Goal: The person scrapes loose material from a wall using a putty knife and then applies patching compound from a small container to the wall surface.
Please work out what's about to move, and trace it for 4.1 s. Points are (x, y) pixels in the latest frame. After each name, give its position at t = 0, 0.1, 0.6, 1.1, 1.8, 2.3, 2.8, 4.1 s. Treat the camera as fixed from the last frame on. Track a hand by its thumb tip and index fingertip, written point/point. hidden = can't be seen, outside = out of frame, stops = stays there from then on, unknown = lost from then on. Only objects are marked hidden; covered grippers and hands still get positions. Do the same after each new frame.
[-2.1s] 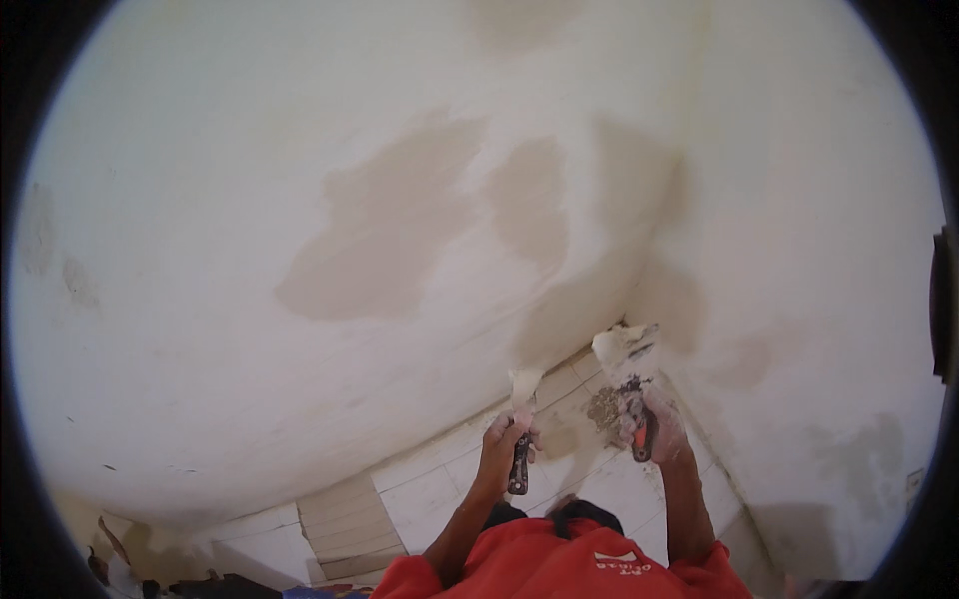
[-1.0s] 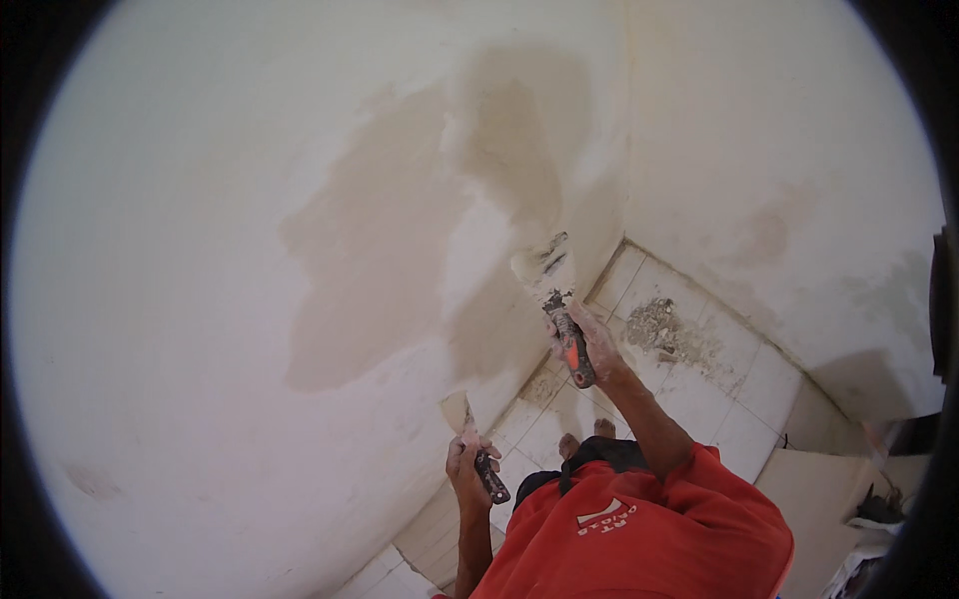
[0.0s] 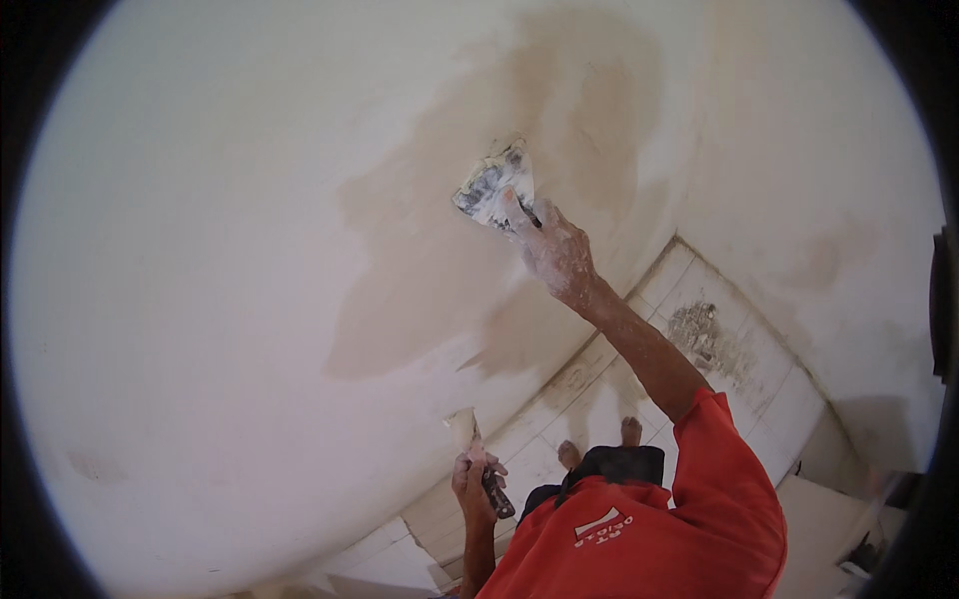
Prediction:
wide putty knife with black and orange handle: (520, 214) (521, 221) (569, 230) (538, 195) (541, 163) (561, 202) (538, 240) (467, 301)
right hand: (518, 233)/(506, 193) (517, 241)/(506, 201) (561, 231)/(570, 192) (528, 204)/(544, 162) (534, 189)/(544, 139) (557, 204)/(566, 174) (524, 257)/(532, 222) (468, 306)/(480, 259)

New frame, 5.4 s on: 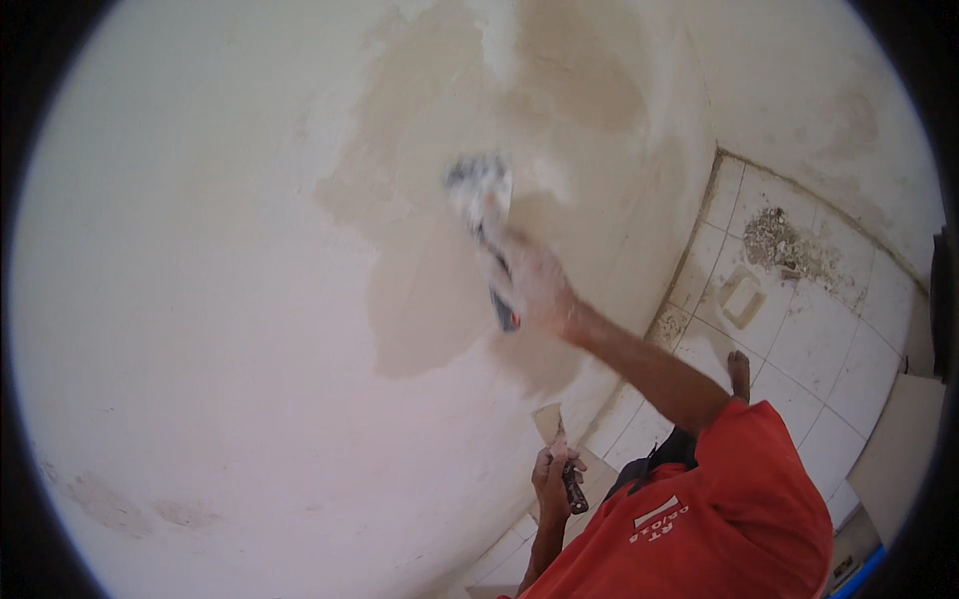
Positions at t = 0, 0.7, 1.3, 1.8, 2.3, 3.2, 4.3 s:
wide putty knife with black and orange handle: (490, 235) (533, 259) (649, 324) (645, 345) (658, 345) (358, 100) (317, 173)
narrow putty knife with dark handle: (562, 455) (563, 455) (557, 426) (566, 419) (539, 421) (540, 448) (552, 446)
left hand: (561, 452)/(569, 453) (561, 451)/(566, 451) (555, 424)/(570, 425) (566, 420)/(585, 412) (534, 413)/(555, 412) (535, 441)/(551, 433) (541, 437)/(561, 432)
right hand: (491, 251)/(498, 192) (527, 276)/(526, 224) (664, 348)/(637, 312) (692, 364)/(634, 345) (680, 364)/(663, 346) (354, 67)/(332, 56) (316, 164)/(326, 121)

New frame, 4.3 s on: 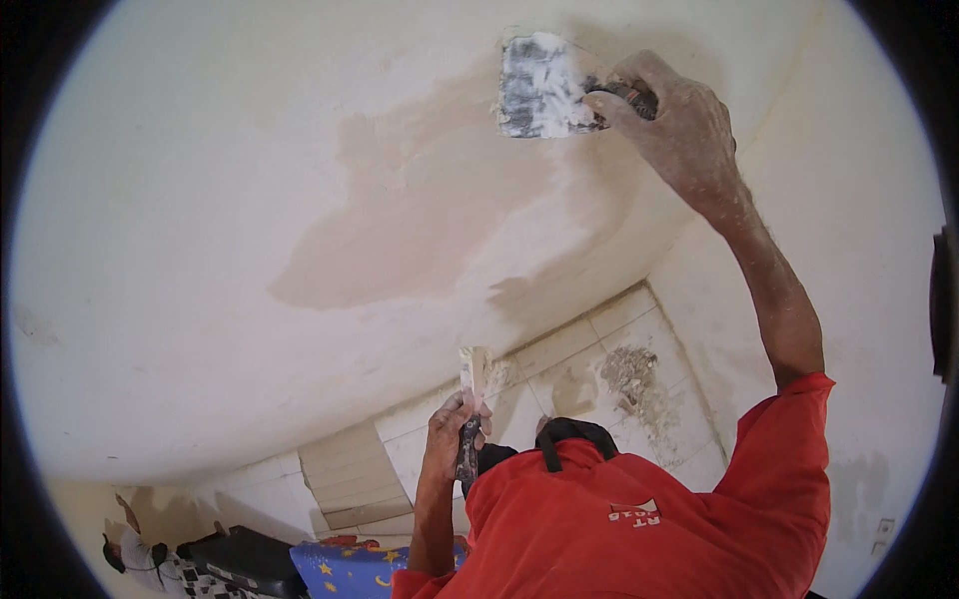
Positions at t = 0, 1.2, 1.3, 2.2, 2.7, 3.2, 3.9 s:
wide putty knife with black and orange handle: (581, 94) (722, 114) (710, 124) (664, 134) (672, 164) (628, 151) (570, 262)
left hand: (470, 401)/(483, 405) (461, 404)/(471, 409) (460, 405)/(470, 409) (463, 403)/(472, 410) (463, 402)/(470, 407) (460, 406)/(464, 411) (463, 391)/(469, 397)
right hand: (603, 97)/(631, 87) (718, 110)/(722, 118) (716, 116)/(716, 124) (655, 133)/(663, 130) (654, 173)/(665, 160) (617, 156)/(645, 143) (570, 280)/(575, 245)

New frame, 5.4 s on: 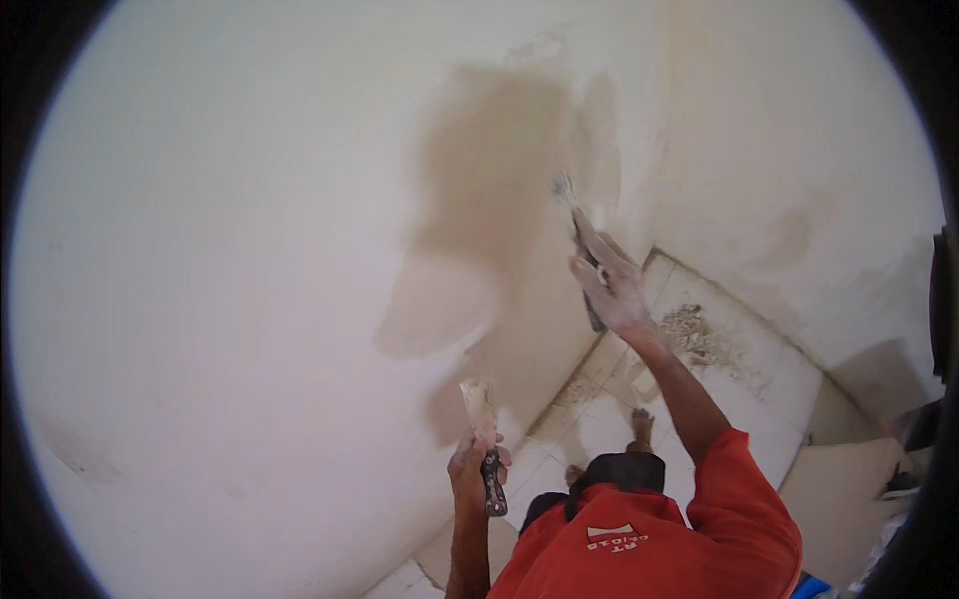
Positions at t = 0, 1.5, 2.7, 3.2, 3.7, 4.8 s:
wide putty knife with black and orange handle: (580, 244) (496, 236) (475, 176) (544, 118) (555, 124) (498, 156)
right hand: (581, 260)/(583, 213) (495, 265)/(499, 209) (464, 188)/(479, 150) (543, 141)/(540, 99) (550, 129)/(556, 101) (504, 185)/(497, 140)

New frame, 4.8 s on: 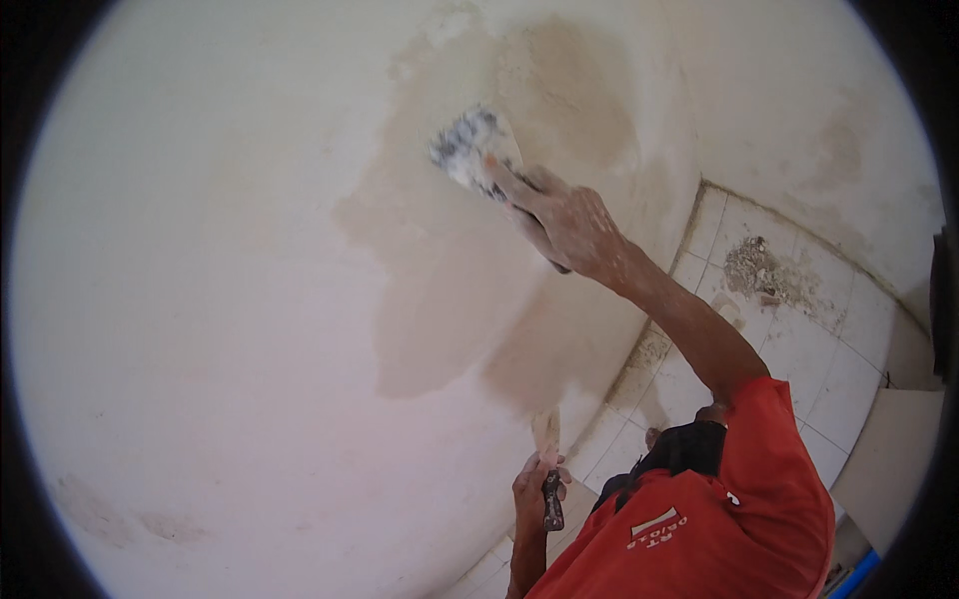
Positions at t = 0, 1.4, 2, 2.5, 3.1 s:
wide putty knife with black and orange handle: (502, 180) (540, 119) (551, 134) (569, 142) (493, 134)
right hand: (518, 210)/(494, 162) (563, 144)/(528, 111) (574, 155)/(540, 123) (587, 164)/(557, 132) (486, 152)/(485, 105)

